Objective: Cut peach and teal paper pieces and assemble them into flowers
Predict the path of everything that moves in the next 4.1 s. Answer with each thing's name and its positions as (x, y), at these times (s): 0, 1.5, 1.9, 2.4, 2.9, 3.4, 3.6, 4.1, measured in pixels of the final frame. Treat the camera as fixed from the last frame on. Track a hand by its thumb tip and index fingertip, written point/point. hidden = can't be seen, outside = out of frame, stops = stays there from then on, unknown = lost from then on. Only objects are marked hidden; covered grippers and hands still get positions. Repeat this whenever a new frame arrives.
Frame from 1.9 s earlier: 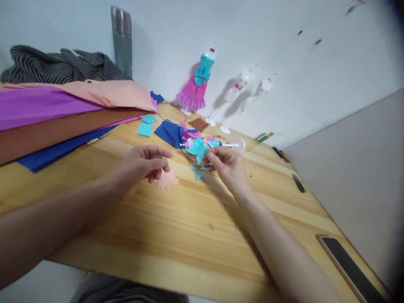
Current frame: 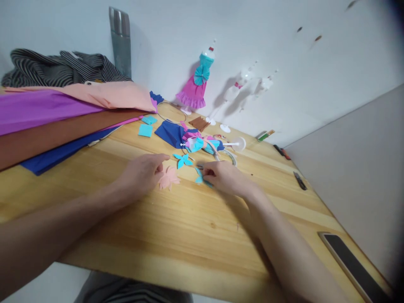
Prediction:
teal paper flower: (201, 176) (181, 178) (179, 179) (180, 176) (180, 181) (179, 178) (179, 173) (179, 173)
left hand: (159, 172)/(170, 163) (181, 185)/(186, 157) (178, 175)/(182, 158) (181, 174)/(182, 156) (182, 179)/(183, 158) (182, 177)/(182, 157) (182, 174)/(181, 154) (182, 174)/(182, 154)
right hand: (207, 176)/(208, 179) (181, 179)/(184, 182) (180, 182)/(180, 183) (181, 177)/(183, 170) (179, 181)/(180, 183) (189, 174)/(189, 183) (191, 173)/(191, 179) (218, 152)/(220, 163)

